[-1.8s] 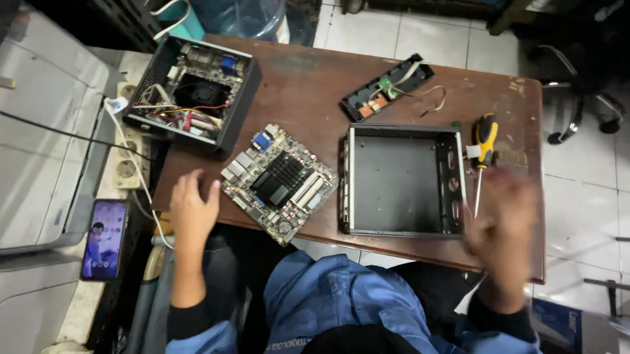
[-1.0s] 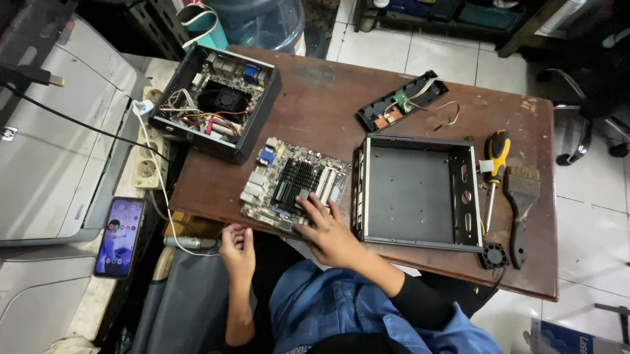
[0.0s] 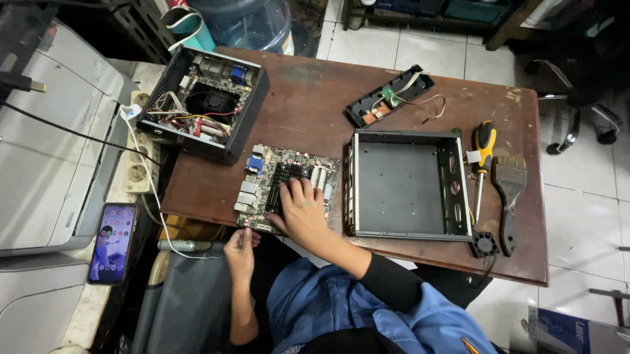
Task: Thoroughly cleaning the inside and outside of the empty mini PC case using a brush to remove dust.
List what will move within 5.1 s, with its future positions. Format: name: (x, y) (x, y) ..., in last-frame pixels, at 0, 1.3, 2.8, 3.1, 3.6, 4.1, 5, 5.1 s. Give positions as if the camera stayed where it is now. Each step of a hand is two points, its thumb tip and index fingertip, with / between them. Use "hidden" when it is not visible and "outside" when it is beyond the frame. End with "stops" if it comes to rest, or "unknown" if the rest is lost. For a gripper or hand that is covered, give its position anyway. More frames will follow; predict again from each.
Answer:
motherboard with black heatsink: (286, 193) (310, 222) (404, 187) (405, 185) (402, 186) (397, 191) (397, 185) (397, 184)
black mini PC case without wiring: (408, 186) (408, 186) (403, 187) (403, 188) (402, 187) (404, 189) (394, 189) (392, 189)
left hand: (247, 231)/(255, 235) (264, 297)/(261, 278) (360, 221)/(350, 191) (361, 221)/(350, 191) (360, 221)/(349, 191) (360, 221)/(347, 190) (354, 201)/(341, 172) (352, 198)/(340, 172)
right hand: (271, 219)/(281, 186) (329, 260)/(329, 215) (405, 212)/(405, 180) (405, 214)/(406, 181) (401, 214)/(404, 184) (397, 207)/(398, 186) (394, 211)/(395, 181) (395, 210)/(396, 180)

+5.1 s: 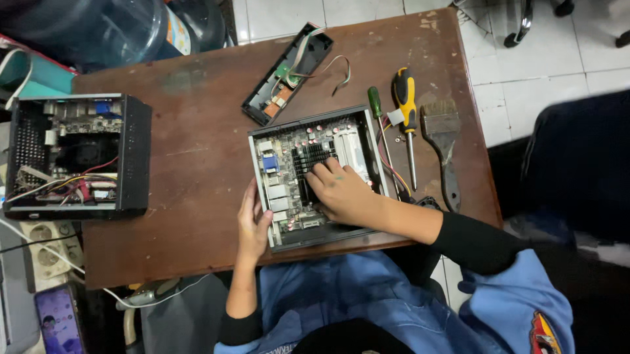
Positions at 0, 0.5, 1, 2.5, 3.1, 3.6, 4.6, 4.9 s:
black mini PC case without wiring: (318, 179) (321, 176) (323, 178) (323, 178) (319, 177) (314, 177) (294, 194) (285, 187)
left hand: (272, 211)/(255, 181) (267, 210)/(253, 181) (263, 208)/(252, 180) (270, 214)/(254, 180) (263, 213)/(255, 180) (278, 245)/(260, 226) (282, 258)/(241, 200) (291, 258)/(255, 190)
right hand: (322, 208)/(312, 176) (323, 207)/(312, 173) (316, 215)/(305, 181) (269, 180)/(267, 146) (268, 181)/(268, 149) (283, 227)/(274, 190) (286, 226)/(277, 189) (268, 229)/(269, 191)

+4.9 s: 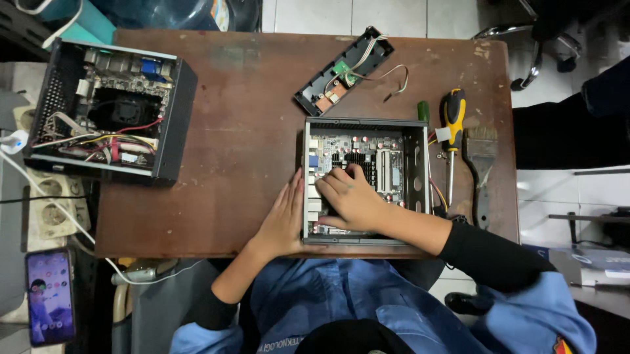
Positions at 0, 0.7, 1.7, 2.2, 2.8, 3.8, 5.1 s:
black mini PC case without wiring: (364, 182) (367, 184) (370, 183) (376, 180) (373, 180) (368, 179) (379, 180)
left hand: (328, 254)/(305, 180) (301, 157)/(292, 129) (299, 166)/(296, 144) (316, 187)/(303, 152) (314, 190)/(303, 155) (310, 215)/(295, 225) (306, 211)/(290, 187)
right hand: (314, 221)/(319, 184) (324, 152)/(322, 138) (337, 169)/(334, 143) (320, 222)/(326, 155) (319, 223)/(324, 160) (315, 221)/(320, 183) (427, 186)/(435, 142)

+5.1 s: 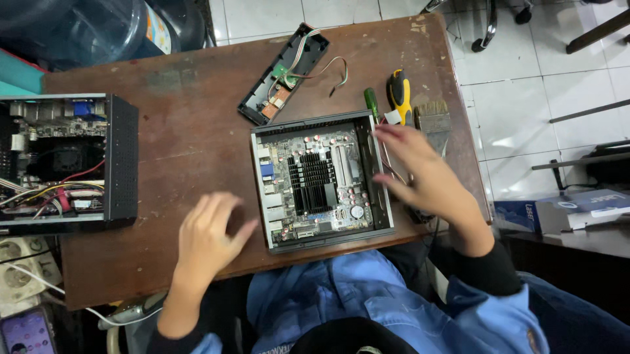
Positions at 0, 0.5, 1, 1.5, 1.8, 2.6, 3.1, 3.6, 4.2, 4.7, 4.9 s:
left hand: (262, 225)/(243, 203) (279, 172)/(259, 128) (283, 193)/(279, 137) (289, 194)/(283, 139) (324, 213)/(330, 161) (319, 223)/(320, 168) (295, 213)/(256, 170) (284, 203)/(258, 184) (270, 199)/(236, 177) (293, 215)/(254, 203) (288, 204)/(253, 192)
right hand: (371, 179)/(367, 134) (378, 163)/(381, 130) (376, 164)/(374, 136) (377, 163)/(374, 137) (351, 188)/(352, 164) (336, 208)/(336, 179) (354, 191)/(350, 177) (324, 221)/(318, 174) (316, 213)/(314, 174) (321, 214)/(315, 179) (342, 206)/(338, 182)

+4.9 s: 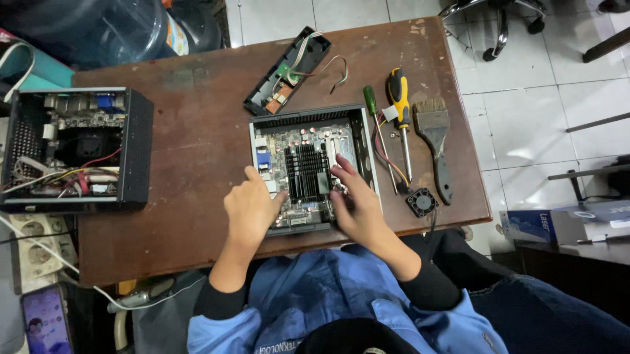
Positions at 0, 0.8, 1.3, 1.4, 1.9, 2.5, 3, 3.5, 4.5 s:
black mini PC case without wiring: (314, 170) (318, 174) (319, 172) (316, 172) (317, 186) (312, 179) stops
red and yellow power cable with white connector: (382, 154) (382, 154) (382, 154) (382, 154) (382, 154) (382, 154) (384, 153) (419, 136) (332, 153)
green-handled screwdriver: (374, 113) (374, 113) (374, 113) (374, 113) (374, 113) (374, 113) (374, 113) (369, 143) (369, 123)
left hand: (287, 195)/(255, 182) (288, 198)/(251, 178) (280, 191)/(274, 145) (279, 193)/(276, 149) (289, 186)/(251, 135) (288, 183)/(256, 140) (264, 178)/(248, 159) (263, 177)/(256, 165) (287, 160)/(298, 166)
right hand: (334, 192)/(331, 168) (327, 238)/(327, 208) (311, 237)/(315, 224) (313, 238)/(316, 225) (314, 208)/(320, 173) (341, 203)/(335, 169) (407, 176)/(407, 169) (464, 135)/(451, 124) (381, 180)/(372, 165)

